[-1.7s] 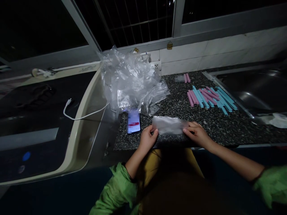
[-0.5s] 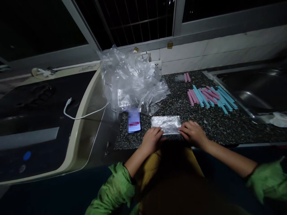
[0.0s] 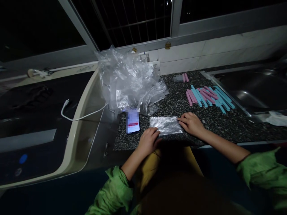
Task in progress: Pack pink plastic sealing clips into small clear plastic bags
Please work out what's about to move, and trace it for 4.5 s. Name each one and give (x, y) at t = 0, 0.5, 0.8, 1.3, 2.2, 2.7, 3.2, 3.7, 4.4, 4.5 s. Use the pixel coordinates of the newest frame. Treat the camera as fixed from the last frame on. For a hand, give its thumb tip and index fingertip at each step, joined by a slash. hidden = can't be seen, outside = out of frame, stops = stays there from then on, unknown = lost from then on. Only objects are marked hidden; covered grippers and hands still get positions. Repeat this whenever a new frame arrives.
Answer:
small clear plastic bag: (165, 125) (165, 125) (165, 125) (165, 125) (169, 124) (162, 113) (164, 109) (164, 110) (169, 114) (168, 115)
left hand: (160, 139)/(161, 132) (169, 137)/(168, 131) (172, 135)/(169, 132) (171, 134)/(168, 134) (168, 125)/(168, 125) (153, 116)/(154, 123) (154, 115)/(151, 124) (157, 115)/(156, 119) (164, 119)/(165, 124) (164, 119)/(165, 122)
right hand: (179, 121)/(177, 120) (179, 131)/(179, 132) (180, 132)/(181, 132) (180, 131)/(183, 133) (175, 118)/(175, 120) (165, 98)/(167, 100) (163, 91)/(166, 94) (164, 93)/(166, 96) (162, 98)/(165, 101) (161, 100)/(164, 103)

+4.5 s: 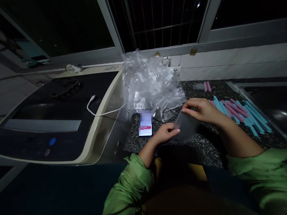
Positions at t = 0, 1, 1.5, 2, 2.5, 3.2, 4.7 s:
small clear plastic bag: (187, 125) (181, 133) (180, 134) (179, 128) (177, 131) (177, 125) (177, 124)
left hand: (181, 129)/(180, 132) (178, 126)/(178, 128) (177, 126)/(178, 130) (174, 124)/(175, 128) (174, 123)/(174, 124) (171, 120)/(171, 126) (172, 119)/(173, 123)
right hand: (182, 109)/(184, 112) (176, 115)/(178, 117) (175, 116)/(176, 118) (177, 115)/(179, 118) (175, 117)/(178, 120) (179, 112)/(183, 115) (182, 125)/(184, 127)

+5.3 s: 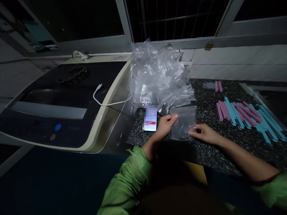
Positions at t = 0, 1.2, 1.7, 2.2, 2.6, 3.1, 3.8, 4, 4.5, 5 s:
small clear plastic bag: (183, 123) (188, 129) (184, 128) (185, 134) (173, 125) (179, 129) (180, 135) stops
pink hinged sealing clip: (219, 111) (219, 111) (219, 109) (217, 109) (215, 109) (204, 106) (188, 118) (184, 120) stops
left hand: (179, 116)/(177, 122) (189, 125)/(188, 126) (183, 122)/(181, 124) (186, 126)/(185, 126) (170, 117)/(170, 121) (180, 120)/(177, 122) (181, 121)/(179, 122) (182, 121)/(180, 121) (178, 119)/(179, 120) (173, 112)/(175, 120)
right hand: (188, 134)/(188, 134) (195, 116)/(194, 118) (217, 113)/(226, 117) unknown

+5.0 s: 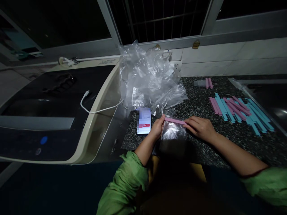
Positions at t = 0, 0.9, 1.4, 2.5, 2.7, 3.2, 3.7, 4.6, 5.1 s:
pink hinged sealing clip: (176, 121) (176, 122) (177, 122) (177, 121) (177, 121) (178, 119) (179, 119) (181, 118) (183, 119)
right hand: (184, 125)/(184, 123) (176, 123)/(176, 121) (178, 123)/(176, 122) (179, 122)/(177, 122) (178, 122)/(177, 122) (180, 120)/(177, 119) (181, 120)/(178, 118) (185, 118)/(183, 116) (189, 117)/(188, 115)

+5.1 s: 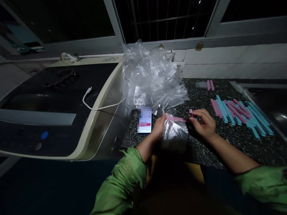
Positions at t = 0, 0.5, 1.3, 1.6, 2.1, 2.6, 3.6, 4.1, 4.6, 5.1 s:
pink hinged sealing clip: (184, 119) (188, 119) (191, 118) (191, 119) (191, 118) (191, 117) (190, 120) (189, 120) (196, 116) (191, 119)
left hand: (166, 111)/(170, 120) (165, 110)/(170, 118) (163, 110)/(168, 118) (163, 110)/(167, 117) (162, 110)/(166, 117) (161, 110)/(165, 117) (162, 110)/(165, 117) (163, 111)/(165, 117) (173, 118)/(171, 119) (174, 119)/(173, 119)
right hand: (190, 117)/(189, 115) (194, 117)/(195, 116) (200, 116)/(200, 114) (202, 116)/(201, 114) (205, 116)/(204, 116) (205, 116)/(203, 116) (188, 121)/(189, 118) (187, 120)/(188, 120) (192, 116)/(193, 116) (188, 119)/(188, 119)

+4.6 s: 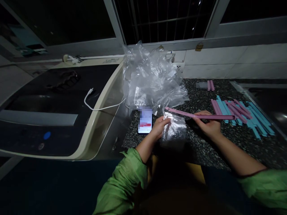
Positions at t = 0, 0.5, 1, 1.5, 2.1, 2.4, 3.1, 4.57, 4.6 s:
pink hinged sealing clip: (196, 116) (191, 119) (191, 120) (188, 119) (189, 121) (188, 121) (187, 121) (189, 120) (189, 120)
right hand: (192, 116)/(193, 116) (188, 119)/(188, 119) (188, 120)/(188, 120) (185, 120)/(185, 119) (185, 120)/(185, 120) (184, 122)/(185, 122) (187, 122)/(187, 120) (188, 123)/(189, 122) (187, 123)/(189, 122)

